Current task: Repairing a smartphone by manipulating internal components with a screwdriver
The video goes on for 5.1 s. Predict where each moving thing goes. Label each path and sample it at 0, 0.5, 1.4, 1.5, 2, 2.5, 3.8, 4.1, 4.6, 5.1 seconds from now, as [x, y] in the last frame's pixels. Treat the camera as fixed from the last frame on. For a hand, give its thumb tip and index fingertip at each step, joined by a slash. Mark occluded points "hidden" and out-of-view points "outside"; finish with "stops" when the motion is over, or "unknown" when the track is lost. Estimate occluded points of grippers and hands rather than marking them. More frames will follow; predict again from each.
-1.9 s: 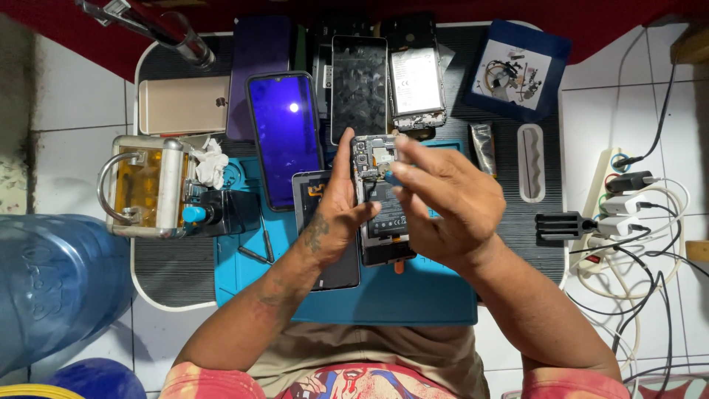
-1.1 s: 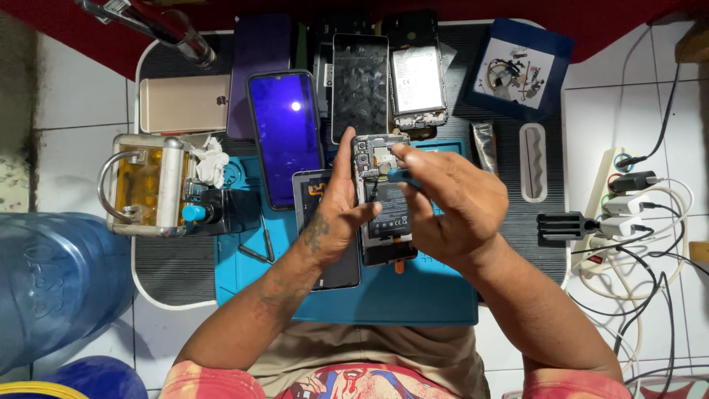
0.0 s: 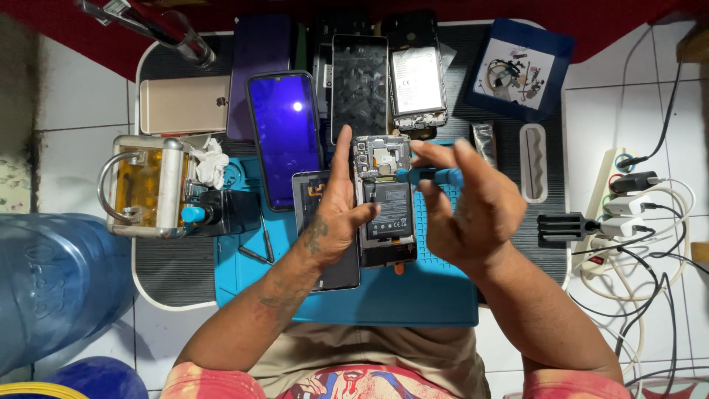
blue precision screwdriver: [430, 176] [461, 130] [448, 136] [447, 136] [444, 138] [432, 167] [449, 164] [476, 160] [435, 184] [419, 190]
left hand: [378, 207]/[347, 128] [368, 198]/[385, 174] [375, 193]/[380, 197] [377, 193]/[379, 199] [378, 191]/[384, 191] [374, 186]/[380, 190] [362, 185]/[379, 177] [373, 207]/[381, 178] [382, 209]/[356, 130] [388, 212]/[372, 138]
right hand: [427, 182]/[453, 140] [474, 117]/[514, 56] [457, 125]/[492, 65] [455, 126]/[493, 65] [458, 130]/[476, 82] [439, 156]/[466, 137] [464, 154]/[499, 133] [495, 152]/[533, 135] [442, 179]/[463, 165] [422, 189]/[435, 176]

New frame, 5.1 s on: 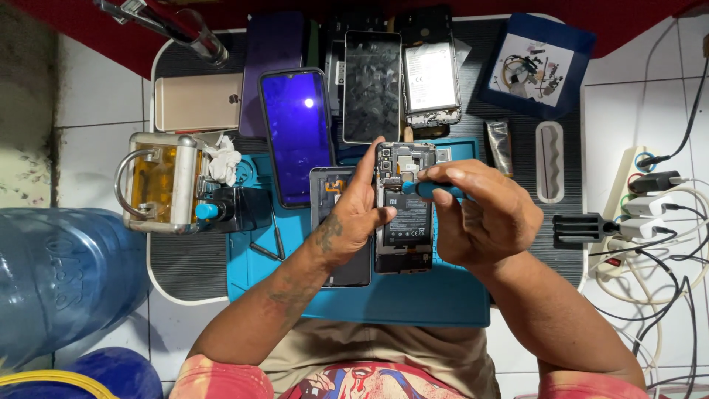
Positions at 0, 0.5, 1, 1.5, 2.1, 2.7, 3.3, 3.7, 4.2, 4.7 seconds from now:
blue precision screwdriver: [432, 190] [426, 187] [426, 186] [403, 191] [438, 199] hidden hidden [405, 195] [410, 194] [414, 193]
right hand: [435, 188]/[449, 176] [431, 183]/[441, 169] [432, 183]/[441, 167] [413, 199]/[404, 186] [404, 197]/[391, 192] [406, 196]/[382, 186] [404, 198]/[385, 189] [415, 202]/[396, 184] [415, 200]/[407, 167] [418, 198]/[414, 176]

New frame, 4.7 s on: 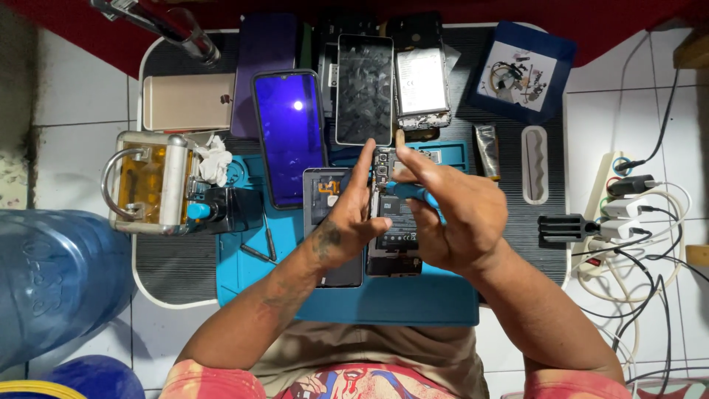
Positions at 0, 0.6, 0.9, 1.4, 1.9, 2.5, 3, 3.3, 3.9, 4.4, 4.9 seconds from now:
blue precision screwdriver: [410, 192] [387, 191] [400, 195] [394, 190] [395, 185] [391, 190] [398, 190] [389, 188] [400, 192] stops
left hand: [390, 218]/[374, 137] [400, 226]/[379, 137] [388, 222]/[371, 137] [392, 220]/[375, 135] [395, 224]/[379, 138] [401, 233]/[380, 139] [392, 222]/[373, 135] stops
right hand: [414, 198]/[411, 175] [404, 202]/[388, 187] [396, 210]/[383, 203] [403, 199]/[391, 189] [402, 191]/[389, 177] [401, 198]/[394, 180] [403, 198]/[400, 172] [395, 197]/[393, 184] [405, 197]/[408, 172] [405, 197]/[411, 182] [404, 196]/[400, 183]

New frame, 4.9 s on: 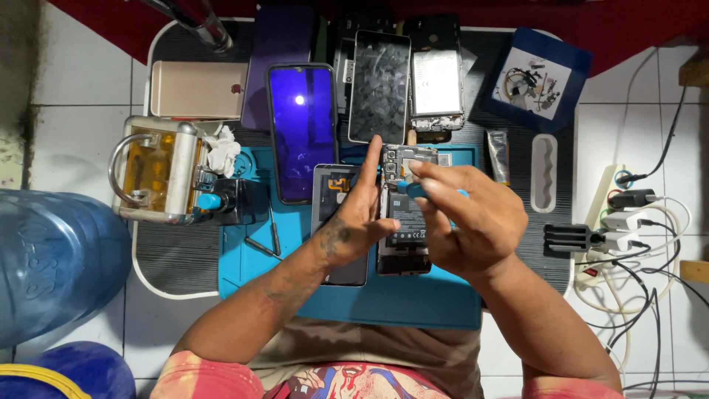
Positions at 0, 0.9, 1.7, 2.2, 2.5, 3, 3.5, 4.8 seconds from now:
blue precision screwdriver: [420, 190] [445, 191] [447, 191] [445, 191] [445, 191] [445, 191] [455, 191] [479, 141]
left hand: [408, 226]/[385, 132] [411, 232]/[387, 137] [407, 225]/[382, 131] [409, 224]/[384, 130] [410, 223]/[384, 127] [409, 226]/[386, 132] [413, 232]/[391, 136] [392, 195]/[394, 200]
right hand: [424, 199]/[421, 186] [437, 198]/[481, 161] [442, 196]/[480, 160] [442, 195]/[479, 162] [441, 194]/[477, 159] [444, 193]/[477, 158] [449, 191]/[504, 153] [490, 131]/[521, 89]

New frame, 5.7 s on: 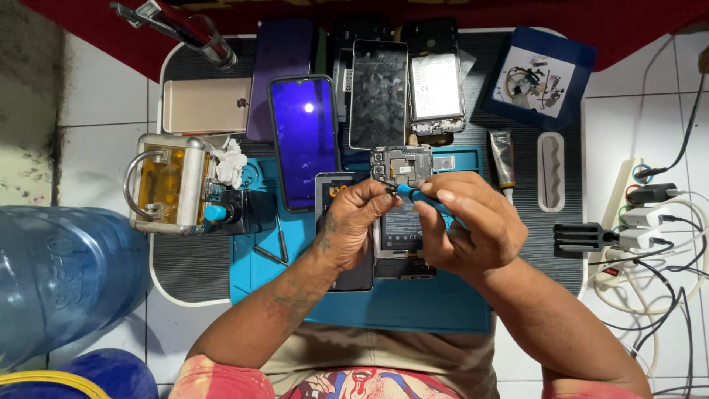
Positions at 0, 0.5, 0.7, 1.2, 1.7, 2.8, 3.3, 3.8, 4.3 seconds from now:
blue precision screwdriver: [427, 199] [431, 207] [442, 203] [504, 135] [478, 173] [454, 183] [453, 180] [454, 180] [436, 181]
left hand: [394, 196]/[395, 202] [396, 195]/[397, 203] [389, 194]/[390, 205] [392, 206]/[398, 193] [396, 207]/[371, 141] [399, 198]/[397, 153] [402, 202]/[400, 154] [401, 204]/[398, 155] [413, 214]/[409, 152]
right hand: [415, 200]/[439, 195] [420, 210]/[442, 201] [425, 206]/[459, 193] [523, 116]/[561, 83] [482, 169]/[520, 140] [453, 183]/[479, 162] [449, 179]/[473, 160] [451, 181]/[475, 158] [431, 186]/[444, 170]

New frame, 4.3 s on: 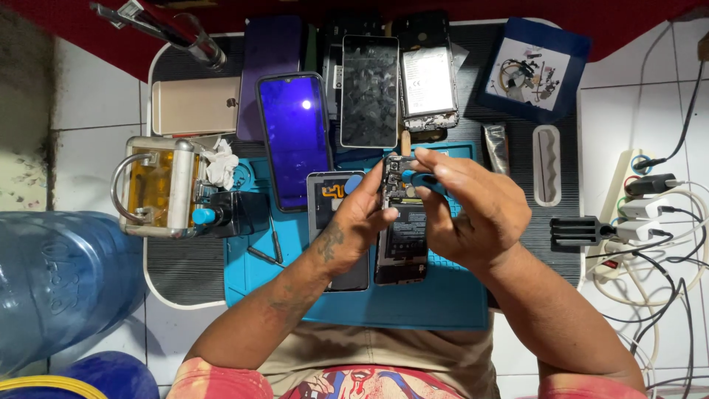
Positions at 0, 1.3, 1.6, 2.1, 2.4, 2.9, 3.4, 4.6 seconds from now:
blue precision screwdriver: [424, 181] [413, 174] [422, 170] [414, 168] [421, 172] [425, 166] [405, 170] [409, 170]
left hand: [405, 214]/[401, 150] [409, 220]/[406, 148] [418, 224]/[412, 144] [419, 221]/[403, 144] [413, 225]/[408, 142] [403, 222]/[397, 149] [407, 217]/[402, 143] [414, 222]/[408, 139]
right hand: [420, 186]/[432, 170] [408, 183]/[405, 154] [425, 174]/[419, 139] [418, 173]/[413, 142] [423, 177]/[425, 145] [429, 167]/[430, 139] [409, 175]/[401, 155] [411, 172]/[404, 140]

